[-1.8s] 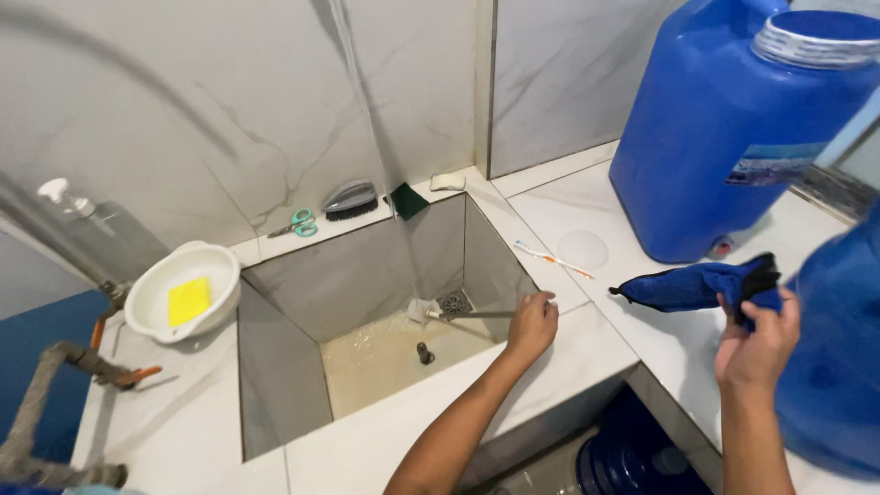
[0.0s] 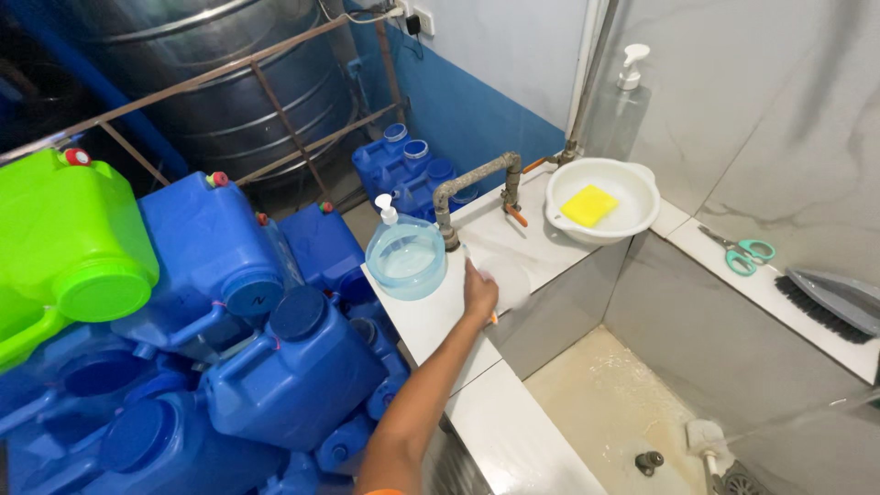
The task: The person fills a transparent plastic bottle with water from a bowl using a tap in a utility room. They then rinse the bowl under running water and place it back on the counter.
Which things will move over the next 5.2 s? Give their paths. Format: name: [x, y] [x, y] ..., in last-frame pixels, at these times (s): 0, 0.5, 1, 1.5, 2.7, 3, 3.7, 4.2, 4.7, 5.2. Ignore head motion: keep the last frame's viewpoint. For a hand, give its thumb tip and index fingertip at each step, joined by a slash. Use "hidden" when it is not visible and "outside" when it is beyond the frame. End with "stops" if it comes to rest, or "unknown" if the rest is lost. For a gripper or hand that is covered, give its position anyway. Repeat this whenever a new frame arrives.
orange and white toothbrush: [480, 289] [466, 252] stops
clear round lid: [506, 286] [500, 263] [492, 264] hidden hidden hidden hidden hidden hidden hidden
translucent light blue bowl: [407, 257] [407, 257] [425, 266] [422, 269] [445, 294] [457, 295] [453, 304] [443, 297] [471, 315] [455, 300]
translucent light blue bowl: [407, 265] [407, 265] [421, 271] [423, 276] [449, 306] [464, 308] [462, 317] [446, 306] stops
small clear pump bottle: [390, 227] [390, 227] [404, 234] [401, 243] [430, 268] [424, 260] [424, 269] [426, 271] [422, 269] [418, 265]
left hand: [491, 279]/[469, 257] [494, 263]/[466, 246] [401, 252]/[392, 231] [400, 281]/[395, 248] [430, 286]/[430, 271] [414, 281]/[434, 273] [421, 290]/[441, 281] [414, 278]/[434, 269] [444, 276]/[436, 254] [446, 268]/[443, 261]

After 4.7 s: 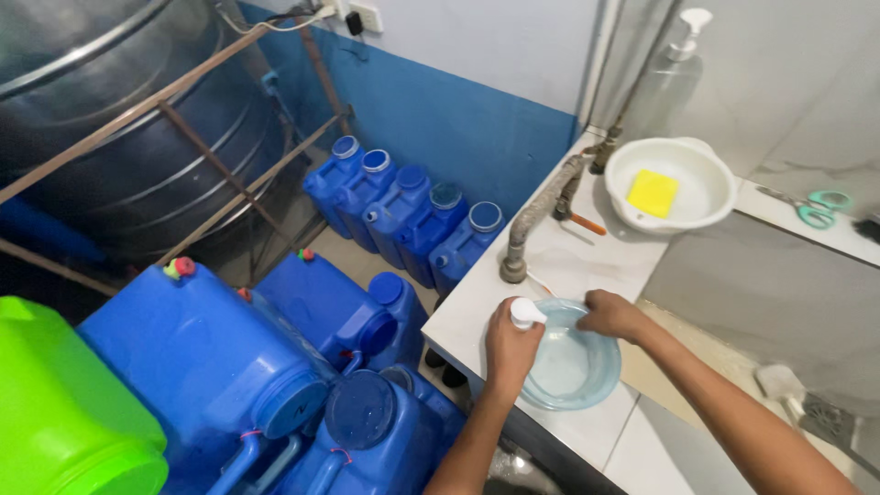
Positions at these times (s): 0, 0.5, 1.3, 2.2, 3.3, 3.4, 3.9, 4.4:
translucent light blue bowl: [565, 355] [565, 353] [577, 366] [573, 349] [581, 364] stops
translucent light blue bowl: [565, 363] [565, 363] [565, 363] [565, 363] [580, 371] stops
small clear pump bottle: [523, 330] [516, 327] [539, 330] [530, 319] [544, 335] [544, 346] [551, 344] [537, 349]
left hand: [540, 327]/[518, 301] [541, 317]/[530, 308] [555, 324]/[543, 309] [549, 305]/[539, 300] [514, 337]/[527, 320] [518, 339]/[532, 325] [518, 332]/[535, 324] [527, 367]/[524, 328]
right hand: [577, 329]/[586, 315] [555, 286]/[564, 302] [549, 299]/[563, 308] [577, 312]/[595, 296] [542, 301]/[532, 292] [536, 307]/[529, 301] [540, 295]/[536, 317] [535, 393]/[552, 355]

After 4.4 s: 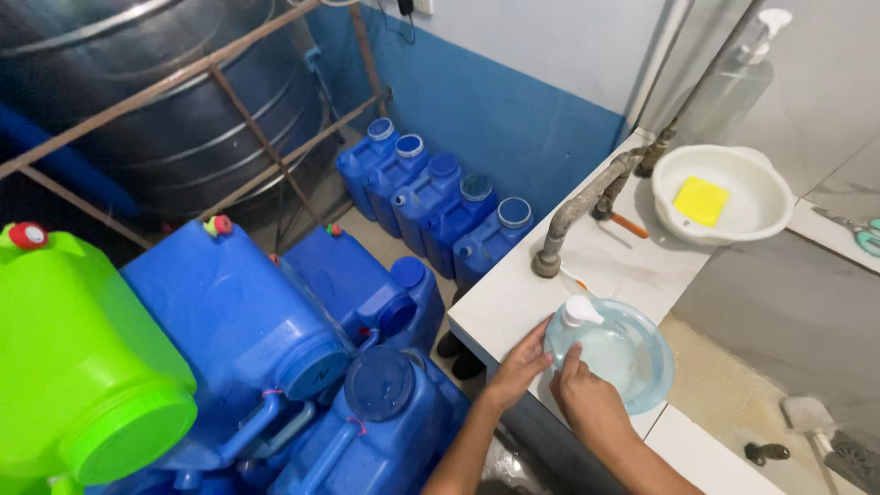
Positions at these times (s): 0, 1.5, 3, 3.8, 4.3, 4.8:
translucent light blue bowl: [615, 355] [623, 344] [616, 335] [620, 342] [621, 336] [629, 337]
translucent light blue bowl: [612, 362] [623, 352] [601, 343] [608, 350] [607, 346] [602, 357]
small clear pump bottle: [571, 330] [599, 357] [590, 340] [590, 340] [601, 332] [620, 331]
left hand: [555, 349]/[553, 311] [611, 370]/[601, 347] [543, 353]/[542, 328] [548, 360]/[549, 327] stops
right hand: [560, 376]/[581, 340] [626, 407]/[613, 369] [586, 387]/[585, 347] [597, 386]/[601, 367] [603, 369]/[606, 352] [620, 351]/[626, 345]

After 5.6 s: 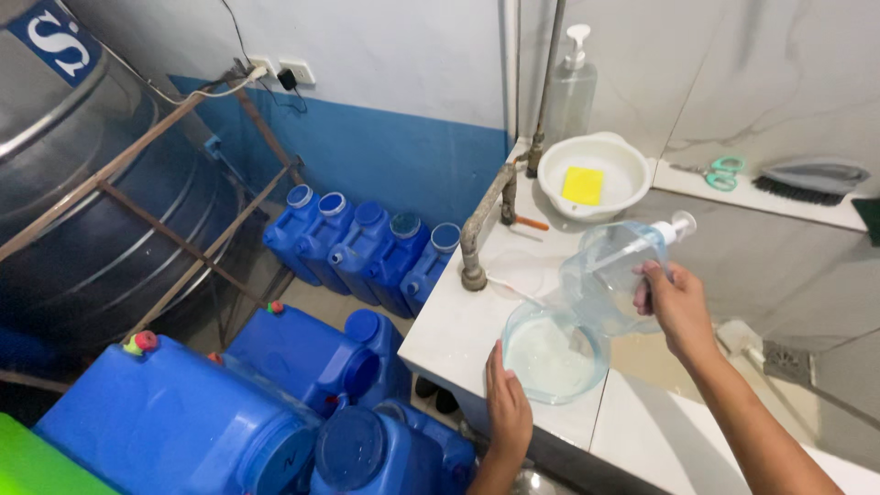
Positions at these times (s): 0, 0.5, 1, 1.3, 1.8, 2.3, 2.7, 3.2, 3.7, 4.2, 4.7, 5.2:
translucent light blue bowl: [616, 279] [642, 209] [603, 184] [613, 189] [604, 179] stops
translucent light blue bowl: [553, 352] [553, 352] [553, 352] [553, 352] [553, 352] [553, 352] [553, 352] [553, 352] [553, 352] [541, 366] [590, 339] [747, 259]
small clear pump bottle: [626, 258] [654, 196] [612, 175] [620, 179] [614, 172] stops
tall transparent plastic bottle: [569, 103] [569, 103] [569, 103] [569, 103] [575, 100] [725, 162] [714, 249] [588, 232] [488, 260] [408, 326] [468, 329] [601, 330]
white pump head with long tube: [577, 45] [577, 45] [577, 45] [577, 45] [590, 45] [795, 49] [800, 156] [860, 73] [644, 265] [581, 259] stops
left hand: [510, 375]/[498, 344] [474, 365]/[465, 338] [511, 261]/[512, 237] [597, 135]/[567, 116] [597, 102]/[556, 70] [728, 179]/[706, 95] [728, 261]/[688, 180] [602, 249]/[553, 171] [498, 274]/[425, 211] [417, 333]/[345, 284] [482, 334]/[419, 268] [615, 336]/[559, 252]
right hand: [647, 266]/[634, 277] [702, 198]/[675, 206] [643, 162]/[627, 183] [639, 180]/[648, 197] [664, 201]/[672, 193] [726, 103]/[745, 103] [737, 195]/[742, 174] [874, 82]/[862, 77] [647, 250]/[641, 252] [568, 343]/[573, 333] [639, 318]/[622, 311] [819, 248]/[779, 228]

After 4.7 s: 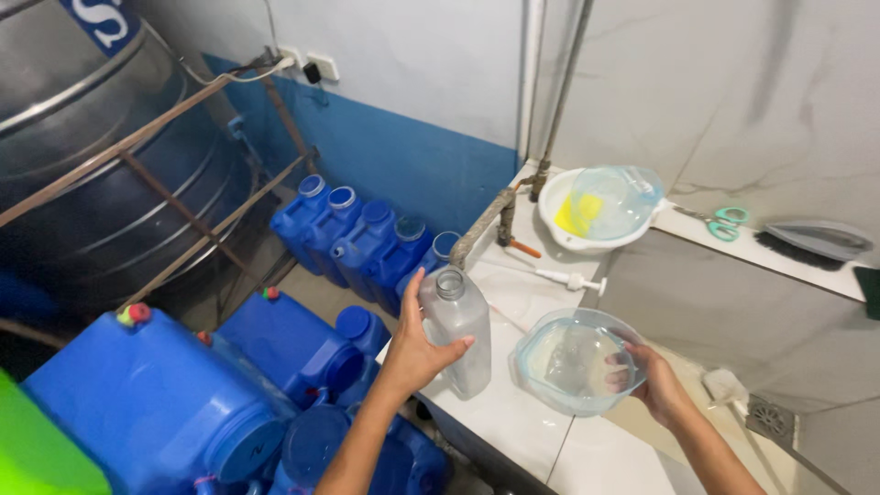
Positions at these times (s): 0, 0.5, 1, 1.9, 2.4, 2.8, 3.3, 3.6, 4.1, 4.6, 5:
translucent light blue bowl: [580, 360] [736, 302] [813, 292] [826, 287] [828, 282] [831, 281] [835, 275] [838, 272] [840, 268] stops
tall transparent plastic bottle: [458, 334] [581, 352] [642, 369] [651, 370] [652, 368] [656, 372] stops
left hand: [471, 340]/[419, 267] [603, 360]/[558, 270] [670, 381]/[625, 281] [679, 385]/[638, 282] [679, 384]/[638, 281] [683, 387]/[642, 284] [681, 387]/[641, 284] [679, 387]/[640, 284] [676, 391]/[639, 289] stops
right hand: [632, 346]/[616, 336] [821, 300]/[783, 275] outside outside outside outside outside outside outside outside outside

